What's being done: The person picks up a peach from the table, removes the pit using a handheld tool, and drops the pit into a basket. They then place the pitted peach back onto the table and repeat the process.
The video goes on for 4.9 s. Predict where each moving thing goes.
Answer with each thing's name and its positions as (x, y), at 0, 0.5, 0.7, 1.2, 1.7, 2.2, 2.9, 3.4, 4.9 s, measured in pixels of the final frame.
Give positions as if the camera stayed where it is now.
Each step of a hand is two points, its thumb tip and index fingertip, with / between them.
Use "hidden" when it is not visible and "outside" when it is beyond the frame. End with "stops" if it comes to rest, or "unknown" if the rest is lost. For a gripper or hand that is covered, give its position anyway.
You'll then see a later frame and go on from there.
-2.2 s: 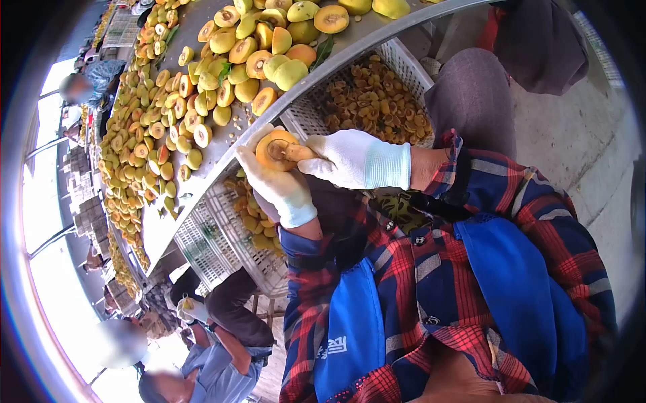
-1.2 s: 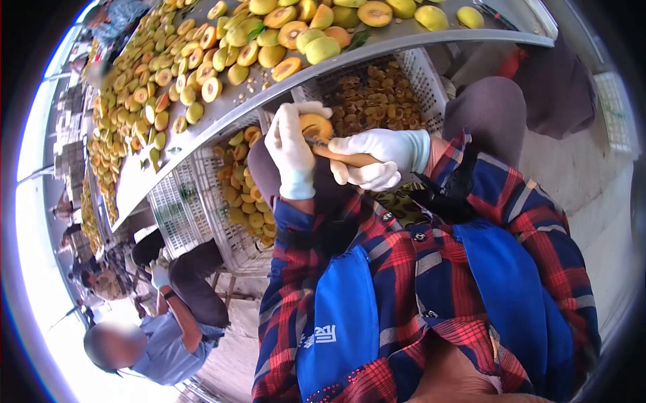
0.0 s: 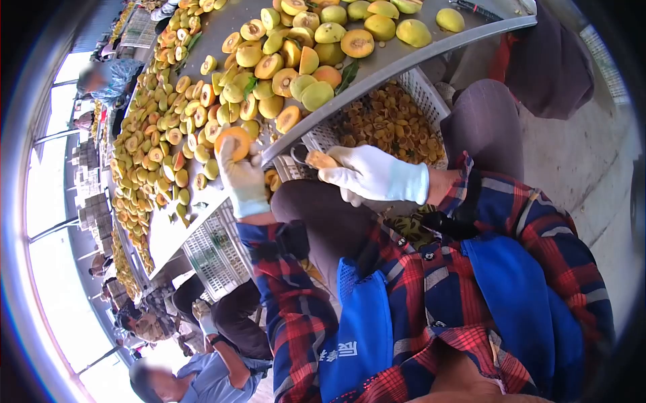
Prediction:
wooden-handled pitting tool: (323, 161) (322, 163) (330, 165) (329, 168) (335, 164) (359, 193) (363, 173) (388, 126) (328, 173)
yellow peach half: (233, 143) (296, 161) (304, 165) (309, 165) (312, 161) (324, 177) (258, 190) hidden hidden
yellow peach half: (250, 128) (250, 128) (250, 128) (250, 128) (250, 128) (250, 128) (250, 128) (250, 128) (302, 169)
left hand: (225, 140)/(231, 131) (257, 158)/(288, 134) (260, 156)/(296, 139) (270, 144)/(313, 144) (262, 156)/(302, 140) (297, 155)/(324, 156) (229, 186)/(245, 175) (232, 191)/(225, 200) (262, 169)/(292, 145)
right hand: (325, 173)/(330, 180) (328, 177)/(338, 162) (336, 178)/(344, 161) (331, 183)/(339, 177) (338, 181)/(355, 197) (341, 189)/(360, 223) (355, 157)/(350, 193) (386, 102)/(364, 131) (335, 189)/(344, 173)

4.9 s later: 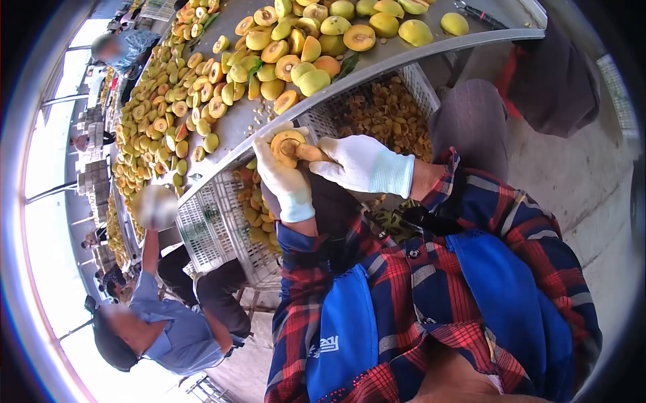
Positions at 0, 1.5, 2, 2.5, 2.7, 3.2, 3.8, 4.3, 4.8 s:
wooden-handled pitting tool: (312, 153) (339, 143) (329, 136) (307, 149) (305, 156) (309, 152) (308, 137) (319, 132) (317, 155)
yellow peach half: (210, 142) (210, 142) (208, 138) (219, 149) (250, 152) (283, 145) (302, 139) (311, 147) (289, 148)
left hand: (251, 143)/(283, 125) (242, 199)/(233, 195) (217, 137)/(204, 140) (196, 153)/(213, 133) (220, 154)/(248, 131) (250, 146)/(277, 125) (288, 141)/(309, 127) (289, 145)/(303, 133) (255, 148)/(290, 129)
right hand: (316, 169)/(328, 156) (335, 130)/(322, 158) (325, 127)/(318, 151) (308, 164)/(309, 162) (306, 168)/(316, 159) (313, 167)/(328, 155) (303, 161)/(310, 145) (325, 158)/(322, 151) (320, 169)/(327, 155)

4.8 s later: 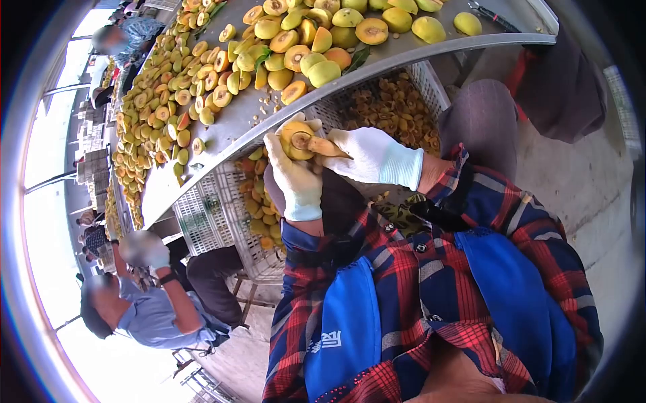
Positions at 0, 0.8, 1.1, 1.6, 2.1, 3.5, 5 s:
wooden-handled pitting tool: (325, 147) (332, 148) (339, 159) (333, 169) (339, 154) (311, 152) (364, 160)
yellow peach half: (297, 139) (298, 138) (303, 142) (305, 151) (289, 130) hidden hidden
yellow peach half: (207, 116) (207, 116) (207, 116) (207, 116) (207, 116) (286, 139) (247, 161)
left hand: (262, 137)/(298, 119) (307, 129)/(300, 119) (303, 124)/(319, 126) (295, 130)/(318, 125) (262, 123)/(289, 113) (250, 138)/(280, 114) (231, 149)/(236, 145)
right hand: (328, 162)/(335, 148) (329, 164)/(337, 177) (340, 179)/(349, 180) (336, 185)/(350, 204) (341, 169)/(339, 188) (315, 166)/(318, 150) (352, 142)/(338, 171)

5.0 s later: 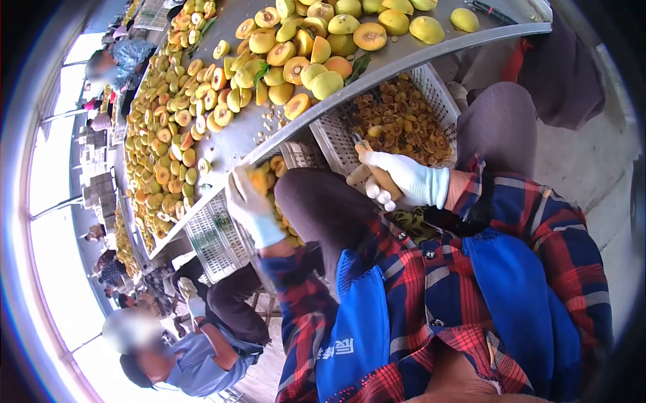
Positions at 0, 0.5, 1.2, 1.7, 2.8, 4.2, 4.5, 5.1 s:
wooden-handled pitting tool: (376, 171) (352, 134) (333, 138) (343, 143) (351, 165) (370, 127) (352, 124) (345, 142)
yellow peach half: (297, 106) (298, 95) (310, 122) (321, 128) (324, 143) hidden hidden hidden
yellow peach half: (261, 93) (261, 93) (261, 93) (261, 93) (261, 93) (259, 88) (303, 108) (317, 133)
left hand: (240, 170)/(244, 166) (308, 98)/(287, 99) (272, 116)/(303, 102) (285, 118)/(313, 110) (282, 133)/(316, 122) (261, 94)/(251, 92) (287, 122)/(286, 101) (284, 137)/(323, 120)
right hand: (363, 154)/(352, 184) (349, 146)/(343, 150) (334, 155)/(344, 149) (343, 160)/(357, 177) (344, 175)/(359, 199) (362, 131)/(362, 146) (350, 137)/(344, 146) (350, 161)/(349, 147)

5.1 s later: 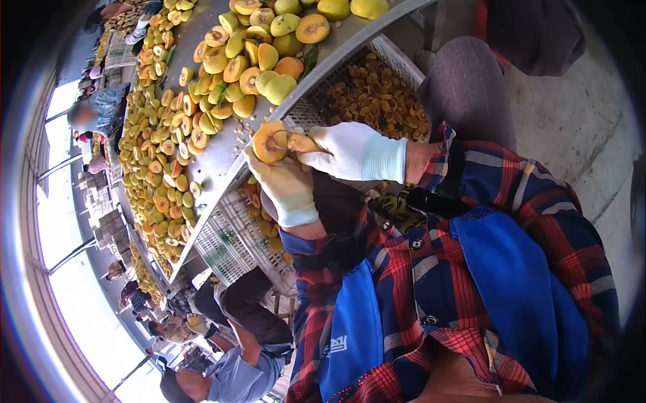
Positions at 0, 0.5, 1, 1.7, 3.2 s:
wooden-handled pitting tool: (302, 143) (301, 154) (304, 155) (314, 165) (320, 172)
yellow peach half: (271, 142) (276, 153) (282, 157) (286, 161) (296, 158)
left hand: (244, 152)/(278, 127) (240, 157)/(275, 129) (251, 152)/(280, 134) (254, 164)/(270, 146) (258, 149)/(288, 141)
right hand: (309, 161)/(309, 145) (313, 167)/(320, 155) (313, 166)/(323, 148) (312, 187)/(333, 196) (333, 201)/(346, 205)

